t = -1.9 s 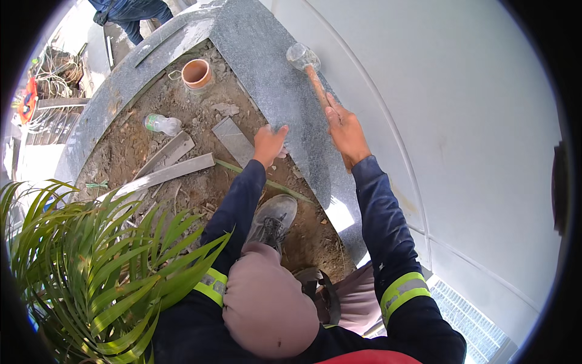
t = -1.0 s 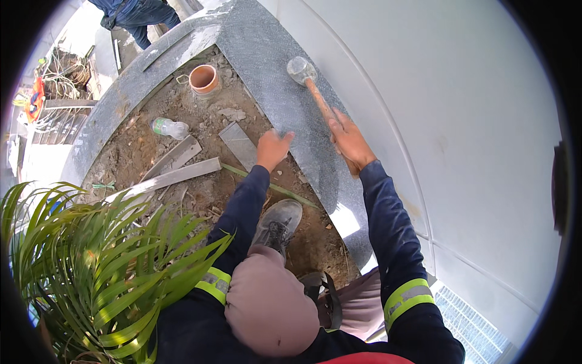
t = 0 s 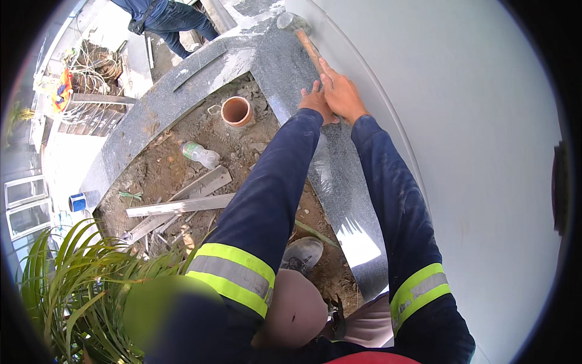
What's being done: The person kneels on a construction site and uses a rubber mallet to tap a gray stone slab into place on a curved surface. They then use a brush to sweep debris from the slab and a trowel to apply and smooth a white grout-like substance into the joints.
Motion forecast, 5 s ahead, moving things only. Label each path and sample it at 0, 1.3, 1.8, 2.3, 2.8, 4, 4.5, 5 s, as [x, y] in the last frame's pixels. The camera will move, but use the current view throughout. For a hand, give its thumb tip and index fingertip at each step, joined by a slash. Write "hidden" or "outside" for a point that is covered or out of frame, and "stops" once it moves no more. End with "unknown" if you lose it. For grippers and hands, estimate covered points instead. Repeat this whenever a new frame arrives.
rubber mallet with wooden handle: [306, 45] [302, 40] [304, 39] [308, 46] [311, 52] [300, 56] [305, 62] [361, 180]
left hand: [337, 122]/[335, 89] [339, 122]/[338, 89] [341, 120]/[340, 89] [342, 118]/[339, 85] [341, 118]/[338, 84] [342, 109]/[339, 79] stops
right hand: [322, 75]/[319, 59] [322, 73]/[319, 59] [321, 62]/[320, 53] [324, 67]/[323, 55] [324, 77]/[324, 66] [325, 85]/[324, 74] [326, 85]/[327, 71] [369, 231]/[380, 208]

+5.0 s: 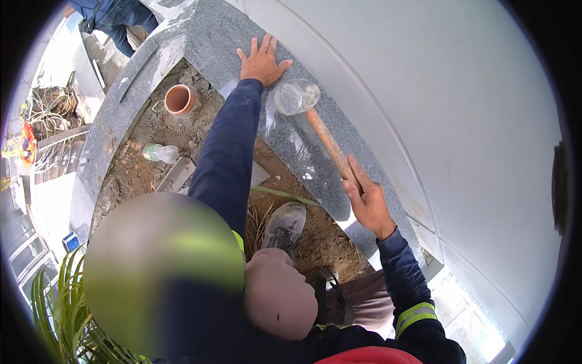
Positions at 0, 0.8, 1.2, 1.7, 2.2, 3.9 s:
rubber mallet with wooden handle: [322, 131] [365, 181] [364, 192] [399, 255] [388, 242] [394, 257]
left hand: [290, 63]/[274, 39] [320, 116]/[314, 81] [319, 118]/[318, 86] [379, 192]/[370, 158] [382, 194]/[371, 160] [386, 209]/[378, 176]
right hand: [343, 183]/[350, 156] [365, 222]/[372, 204] [359, 224]/[366, 209] [380, 272]/[366, 267] [381, 250]/[366, 251] [389, 260]/[375, 259]

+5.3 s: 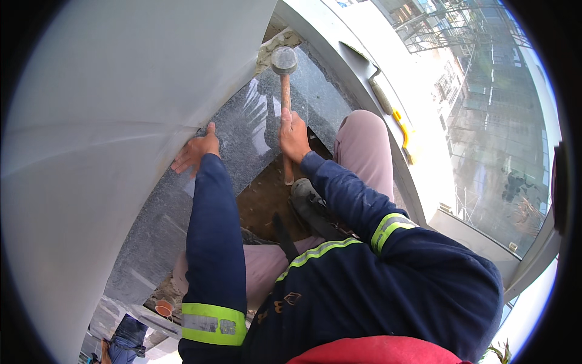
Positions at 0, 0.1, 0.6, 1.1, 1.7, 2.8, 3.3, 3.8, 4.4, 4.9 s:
rubber mallet with wooden handle: [286, 93] [279, 98] [279, 110] [270, 122] [267, 121] [271, 127] [268, 121] [206, 197] [199, 180] [236, 171]
left hand: [211, 125]/[178, 156] [211, 124]/[181, 155] [216, 128]/[180, 151] [215, 133]/[181, 151] [207, 135]/[179, 152] [207, 134]/[180, 151] [211, 142]/[183, 147] [177, 210]/[160, 193] [179, 205]/[161, 188] [174, 207]/[159, 191]
right hand: [279, 108]/[278, 124] [277, 113]/[277, 129] [278, 126]/[276, 142] [270, 141]/[273, 154] [268, 139]/[273, 150] [267, 145]/[272, 157] [262, 136]/[266, 151] [224, 207]/[240, 201] [218, 186]/[233, 173] [253, 171]/[261, 148]

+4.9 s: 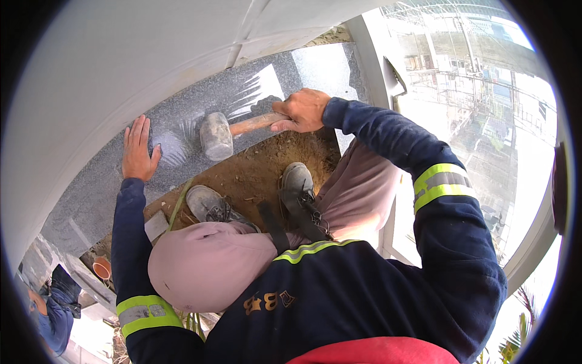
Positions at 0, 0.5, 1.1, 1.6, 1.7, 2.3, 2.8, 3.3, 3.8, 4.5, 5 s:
rubber mallet with wooden handle: [249, 125] [279, 91] [226, 93] [209, 101] [150, 132] [74, 205] [77, 200] [66, 206] [55, 222] [63, 220] [80, 199]
left hand: [154, 144]/[147, 118] [150, 137]/[145, 116] [157, 136]/[146, 114] [92, 185]/[75, 192] [83, 188]/[66, 197] [71, 207]/[59, 193] [69, 209]/[59, 192] [56, 215]/[49, 213] [54, 213]/[44, 211] [46, 211]/[42, 221] [46, 210]/[43, 223]
right hand: [272, 129]/[282, 113] [296, 93]/[307, 78] [248, 97]/[264, 84] [233, 107]/[244, 100] [180, 138]/[182, 132] [90, 201]/[78, 197] [92, 196]/[80, 190] [81, 210]/[72, 196] [66, 225]/[59, 212] [74, 223]/[67, 210] [90, 205]/[85, 186]

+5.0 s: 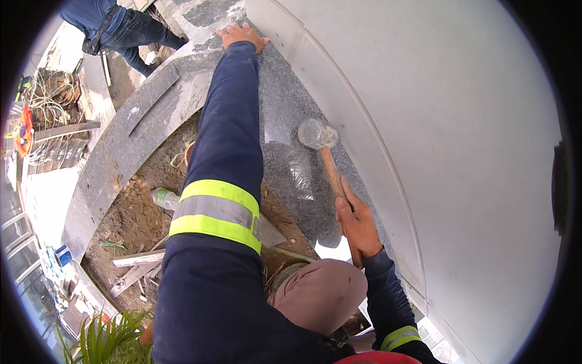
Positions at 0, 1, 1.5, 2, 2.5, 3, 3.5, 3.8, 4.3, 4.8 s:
rubber mallet with wooden handle: [329, 166] [354, 202] [367, 251] [355, 226] [345, 196] [347, 199] [348, 205] [364, 244] [402, 308] [393, 316]
left hand: [265, 39]/[244, 24] [244, 93]/[215, 93] [202, 79]/[206, 83] [203, 80]/[205, 82] [207, 79]/[208, 82] [204, 79]/[206, 82] [202, 75]/[202, 81] [192, 85]/[190, 82] [262, 149]/[255, 148] [302, 195]/[290, 189]
right hand: [338, 200]/[343, 177] [357, 231]/[365, 206] [365, 282]/[375, 258] [354, 266]/[366, 235] [344, 226]/[352, 200] [347, 229]/[353, 205] [345, 234]/[350, 211] [360, 278]/[370, 249] [403, 327]/[406, 308] [381, 332]/[383, 322]

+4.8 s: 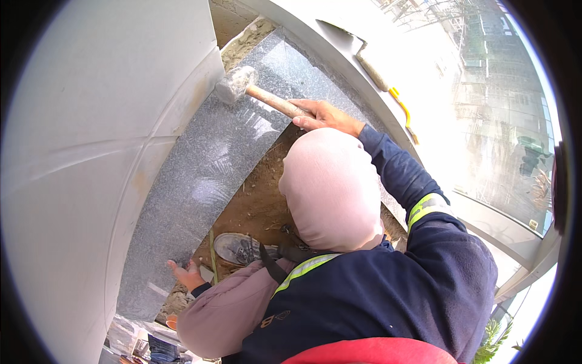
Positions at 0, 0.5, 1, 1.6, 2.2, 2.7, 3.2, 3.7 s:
rubber mallet with wooden handle: [266, 97] [253, 109] [266, 100] [265, 107] [272, 103] [265, 100] [272, 102] [275, 106]
right hand: [296, 122]/[288, 105] [277, 131]/[270, 120] [283, 122]/[275, 117] [290, 127]/[278, 121] [292, 123]/[284, 120] [290, 119]/[283, 112] [295, 118]/[287, 113] [301, 127]/[292, 121]

